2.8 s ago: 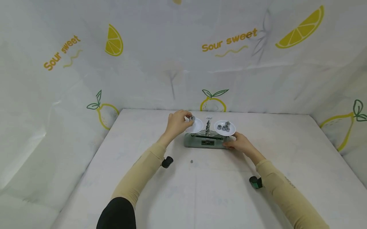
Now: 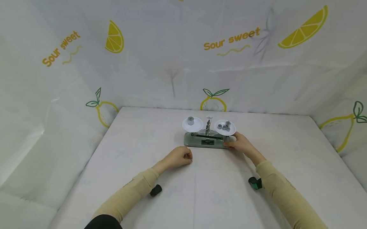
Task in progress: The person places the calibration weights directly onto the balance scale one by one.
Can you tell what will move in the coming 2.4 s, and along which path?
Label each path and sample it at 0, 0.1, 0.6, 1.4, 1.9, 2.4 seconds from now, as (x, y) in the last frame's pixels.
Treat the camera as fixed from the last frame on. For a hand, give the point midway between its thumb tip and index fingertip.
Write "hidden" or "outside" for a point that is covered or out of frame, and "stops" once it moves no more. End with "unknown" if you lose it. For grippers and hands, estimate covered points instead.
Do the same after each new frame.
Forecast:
small silver calibration weight: (191, 160) (191, 160) (190, 155) (186, 126) (191, 124) (190, 125)
left hand: (196, 161) (196, 162) (195, 156) (189, 127) (194, 125) (195, 125)

